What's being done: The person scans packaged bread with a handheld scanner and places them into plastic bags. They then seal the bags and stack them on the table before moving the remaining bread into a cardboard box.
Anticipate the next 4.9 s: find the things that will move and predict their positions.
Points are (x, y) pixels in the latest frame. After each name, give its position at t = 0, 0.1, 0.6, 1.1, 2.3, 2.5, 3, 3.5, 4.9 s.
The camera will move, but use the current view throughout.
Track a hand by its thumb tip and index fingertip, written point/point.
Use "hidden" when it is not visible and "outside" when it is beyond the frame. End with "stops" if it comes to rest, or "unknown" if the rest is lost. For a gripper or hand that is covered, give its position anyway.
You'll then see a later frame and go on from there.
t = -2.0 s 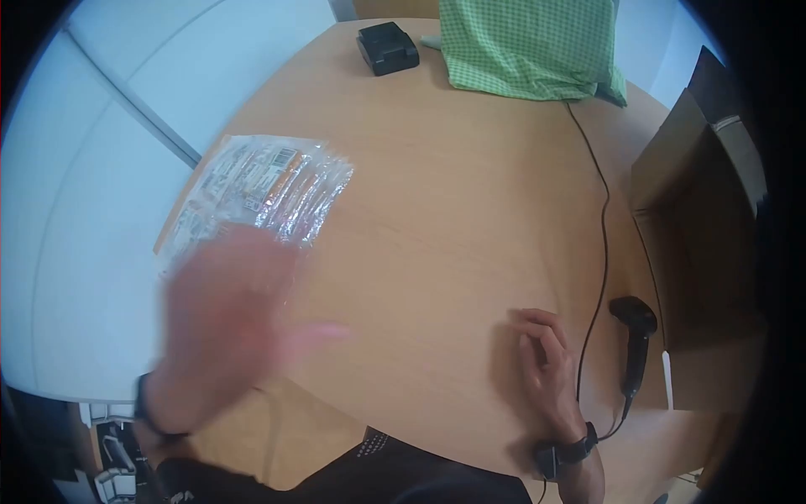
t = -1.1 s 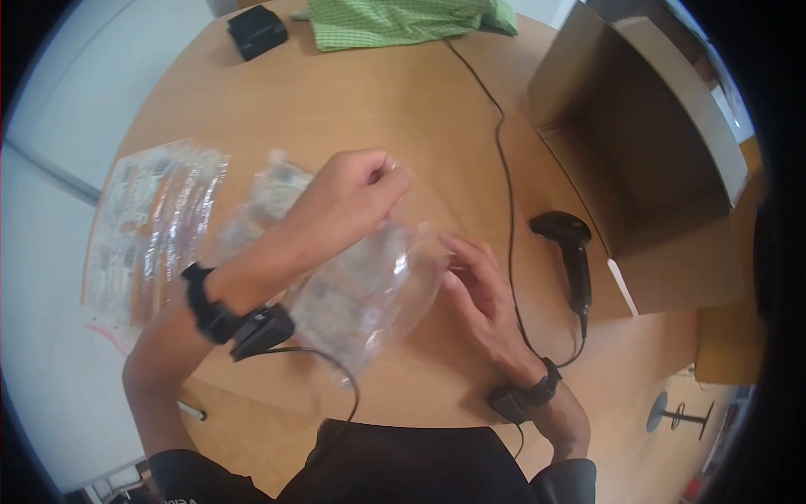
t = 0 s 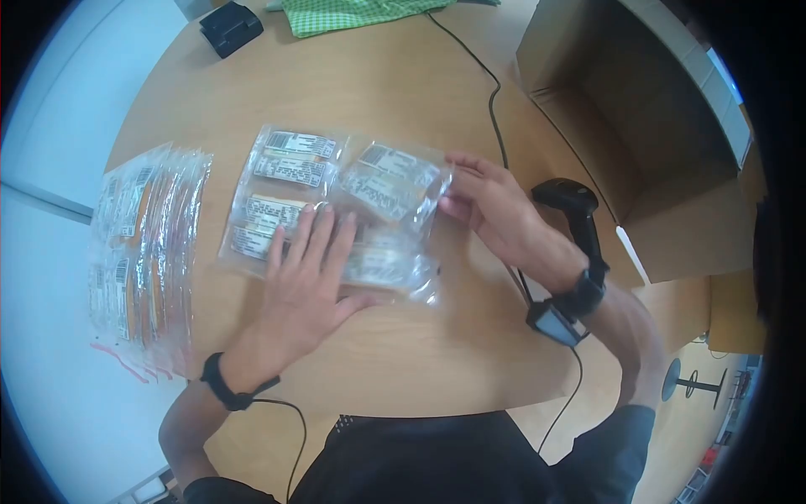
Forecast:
clear plastic bag: (338, 214) (339, 210) (333, 203) (368, 191) (368, 191) (368, 191) (366, 200) (371, 202) (344, 76)
wrapped bread packet: (393, 180) (391, 166) (387, 162) (399, 245) (561, 94) (561, 94) (561, 94) (561, 94) hidden
wrapped bread packet: (388, 265) (396, 247) (392, 231) (396, 271) hidden hidden hidden hidden hidden
wrapped bread packet: (296, 157) (289, 161) (302, 145) (302, 145) (302, 145) (302, 145) (302, 145) (320, 153) (596, 92)
wrapped bread packet: (275, 229) (274, 233) (320, 229) (320, 229) (320, 229) (320, 229) (320, 229) (320, 229) (587, 100)
left hand: (371, 304)/(349, 218) (379, 298)/(352, 209) (341, 290)/(312, 186) (326, 280)/(305, 183) (337, 297)/(315, 203) (328, 286)/(309, 204) (320, 291)/(309, 219) (318, 282)/(291, 204) (276, 71)/(252, 58)
right hand: (449, 177)/(440, 162) (437, 157)/(430, 151) (425, 158)/(413, 143) (412, 240)/(425, 225) (574, 129)/(578, 137) (488, 208)/(491, 222) (393, 153)/(382, 149) (369, 151)/(367, 152) (611, 101)/(604, 102)

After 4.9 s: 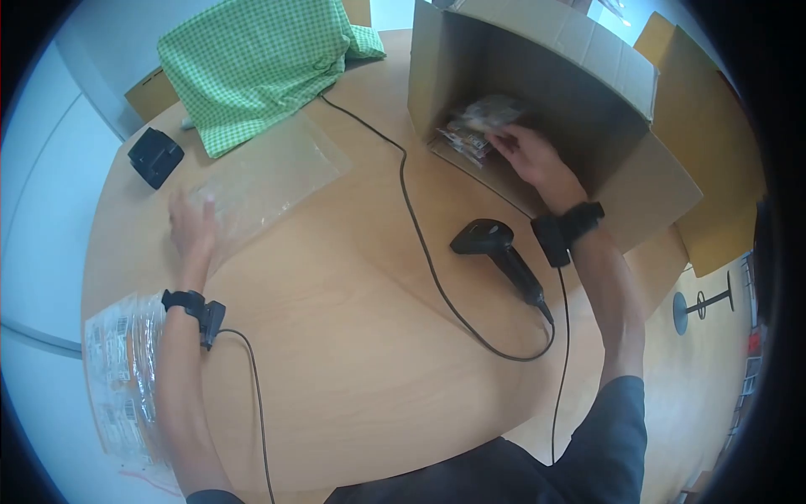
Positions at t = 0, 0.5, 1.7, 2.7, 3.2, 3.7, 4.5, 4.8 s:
clear plastic bag: (264, 186) (282, 191) (276, 197) stops
clear plastic bag: hidden hidden (144, 426) (301, 348) (314, 333) (314, 333) (298, 349) (288, 349)
wrapped bread packet: (489, 118) (471, 124) stops
pair of wrapped bread packets: hidden hidden (170, 457) (386, 345) (418, 320) (519, 163) (500, 173) (500, 173)
left hand: (205, 199)/(181, 190) (255, 207)/(243, 178) (170, 414)/(158, 429) (347, 426)/(297, 355) (347, 428)/(298, 356) (346, 427)/(303, 357) (319, 433)/(252, 360) (314, 428)/(240, 360)
right hand: (507, 119)/(501, 123) (486, 133)/(486, 136) (411, 425)/(377, 416) (386, 331)/(359, 315) (446, 304)/(443, 285) (530, 174)/(529, 171) (298, 302)/(301, 286) (292, 315)/(292, 297)

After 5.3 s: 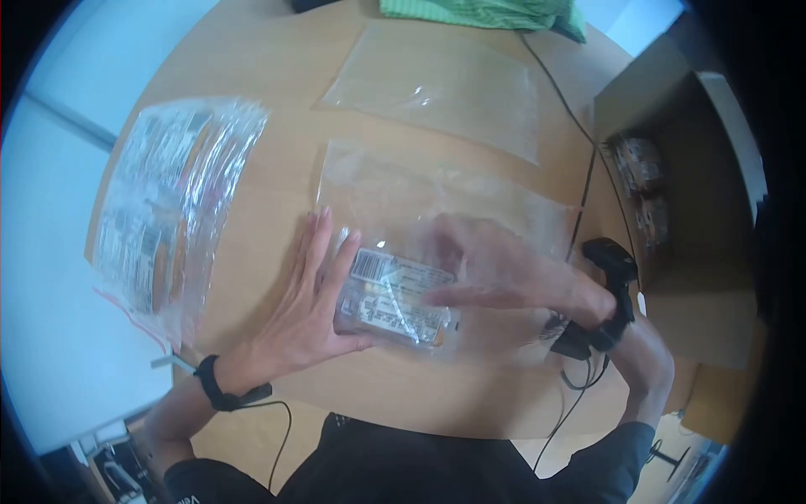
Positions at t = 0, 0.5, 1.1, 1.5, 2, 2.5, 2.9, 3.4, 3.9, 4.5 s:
clear plastic bag: (441, 252) (450, 207) (435, 83) (445, 82) (430, 78) stops
clear plastic bag: hidden hidden hidden hidden (155, 208) (179, 249) (417, 243) (412, 235) (507, 245) (507, 245)
wrapped bread packet: (397, 292) (511, 279) (644, 157) stops
wrapped bread packet: (393, 312) (505, 312) hidden hidden hidden hidden hidden hidden hidden hidden
pair of wrapped bread packets: hidden hidden hidden hidden (141, 261) (188, 315) (486, 253) (482, 282) (610, 267) (656, 219)
wrapped bread packet: hidden hidden hidden hidden (178, 140) (187, 144) (375, 215) (400, 208) (431, 200) (431, 200)
wrapped bread packet: hidden hidden hidden hidden (130, 142) (230, 216) (380, 309) (381, 300) (381, 293) (381, 293)
left hand: (370, 342)/(352, 229) (329, 77)/(329, 91) (370, 28)/(359, 19) (411, 80)/(405, 44) (153, 275)/(124, 238) (244, 228)/(199, 249) (439, 243)/(414, 200) unknown
right hand: (425, 291)/(433, 253) (563, 302)/(549, 266) (656, 169)/(649, 175) (679, 193)/(670, 186) (561, 370)/(556, 322) (503, 406)/(485, 376) (513, 267)/(504, 229) (498, 282)/(477, 233) (647, 278)/(628, 272) (672, 230)/(670, 227)

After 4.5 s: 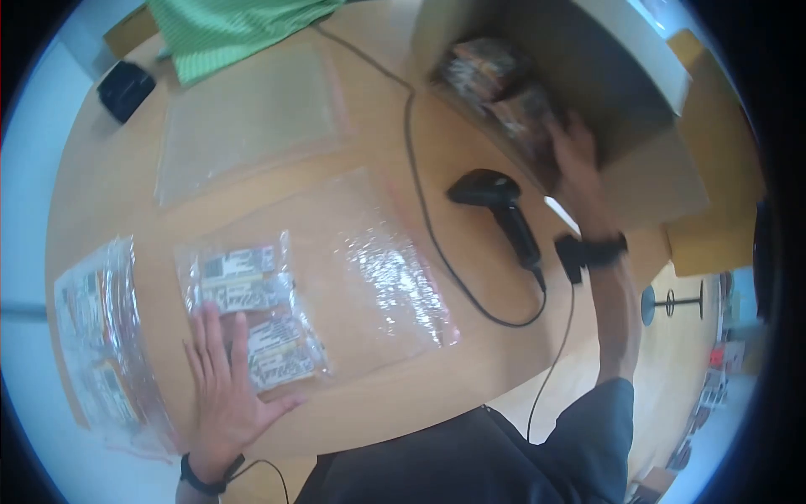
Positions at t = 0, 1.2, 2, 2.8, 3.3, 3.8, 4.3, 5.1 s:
clear plastic bag: (317, 280) (295, 299) (298, 284) (256, 118) (240, 125) stops
clear plastic bag: (103, 346) (103, 346) (103, 346) (103, 346) (103, 346) (107, 370) (247, 314) (260, 308)
wrapped bread packet: (242, 280) (267, 296) (268, 332) (487, 59) (482, 65) stops
pair of wrapped bread packets: hidden hidden hidden hidden hidden (125, 403) (308, 311) (360, 348)
wrapped bread packet: hidden hidden hidden hidden hidden (91, 310) (168, 292) (197, 280)
wrapped bread packet: hidden hidden hidden hidden hidden (63, 344) (192, 379) (232, 364)
left hand: (300, 399)/(238, 316) (300, 397)/(220, 320) (153, 287)/(165, 278) (211, 122)/(196, 86) (124, 271)/(98, 265) (128, 399)/(111, 404) (213, 266)/(222, 280) (286, 402)/(230, 312)
right hand: (549, 121)/(548, 118) (291, 271)/(288, 249) (306, 332)/(297, 302) (505, 66)/(504, 80) (511, 159)/(493, 115) (397, 368)/(349, 357) (335, 311)/(308, 274) (339, 337)/(312, 297)

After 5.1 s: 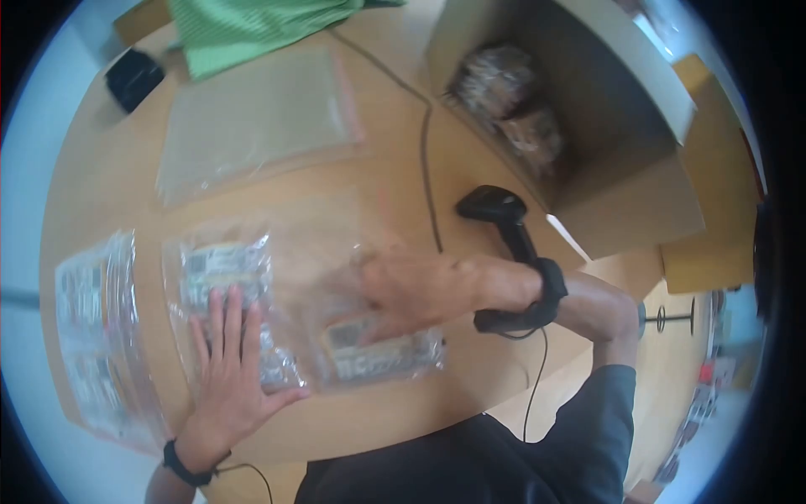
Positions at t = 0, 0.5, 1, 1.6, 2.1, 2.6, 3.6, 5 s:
clear plastic bag: (283, 302) (288, 291) (288, 291) (279, 309) (275, 296) (289, 303) (246, 122) (239, 125)
clear plastic bag: (98, 340) (98, 340) (98, 340) (98, 340) (98, 340) (98, 340) (98, 340) (264, 296)
pair of wrapped bread packets: (378, 343) (567, 132) (521, 131) stops
wrapped bread packet: (227, 275) (227, 275) (227, 275) (216, 282) (239, 331) (250, 362) (485, 68) (479, 73)
wrapped bread packet: (252, 359) (252, 359) (252, 359) (252, 359) (252, 359) (263, 382) hidden hidden
pair of wrapped bread packets: hidden hidden hidden (85, 381) (85, 381) (85, 381) hidden (317, 302)
wrapped bread packet: hidden hidden hidden (82, 300) (82, 300) (82, 300) hidden (203, 277)
wrapped bread packet: hidden hidden hidden (59, 306) (59, 306) (59, 306) hidden (229, 356)
left hand: (305, 396)/(253, 305) (305, 396)/(252, 306) (312, 389)/(262, 302) (271, 405)/(206, 315) (271, 394)/(189, 316) (214, 395)/(158, 316) (210, 163)/(199, 130) (282, 390)/(240, 301)
right hand: (364, 330)/(338, 292) (584, 141)/(575, 136) (523, 152)/(510, 140) (275, 280)/(269, 244) (259, 311)/(250, 286) (272, 376)/(260, 338) (508, 63)/(517, 82) (327, 277)/(309, 229)

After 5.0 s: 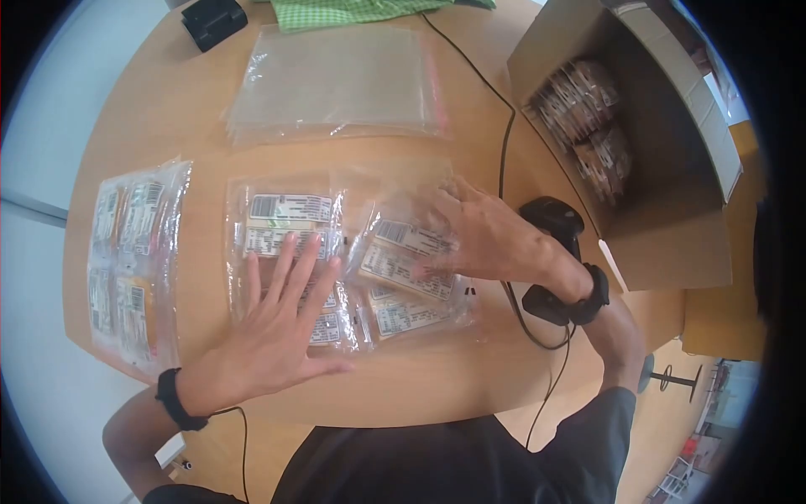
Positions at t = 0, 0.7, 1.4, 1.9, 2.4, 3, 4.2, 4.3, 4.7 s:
clear plastic bag: (346, 258) (359, 259) (359, 259) (344, 265) (338, 269) (339, 263) (328, 90) (329, 92) (321, 81)
pair of wrapped bread packets: (409, 275) (427, 331) (613, 146) (591, 155) stops
wrapped bread packet: (290, 224) (293, 225) (293, 225) (293, 225) (283, 234) (310, 308) (595, 75) (578, 76) (573, 75)
wrapped bread packet: (300, 312) (298, 312) (298, 312) (298, 312) (298, 312) (316, 330) hidden hidden hidden
left hand: (349, 358)/(327, 258) (341, 363)/(324, 265) (344, 363)/(330, 269) (337, 363)/(322, 276) (312, 363)/(268, 253) (313, 364)/(261, 265) (259, 52)/(247, 51) (263, 52)/(245, 37) (328, 117)/(313, 82)
right hand: (425, 252)/(416, 202) (440, 327)/(431, 281) (634, 158)/(632, 155) (469, 255)/(450, 237) (348, 235)/(349, 201) (339, 292)/(329, 255) (629, 88)/(620, 84) (605, 76)/(595, 79) (626, 97)/(609, 104)

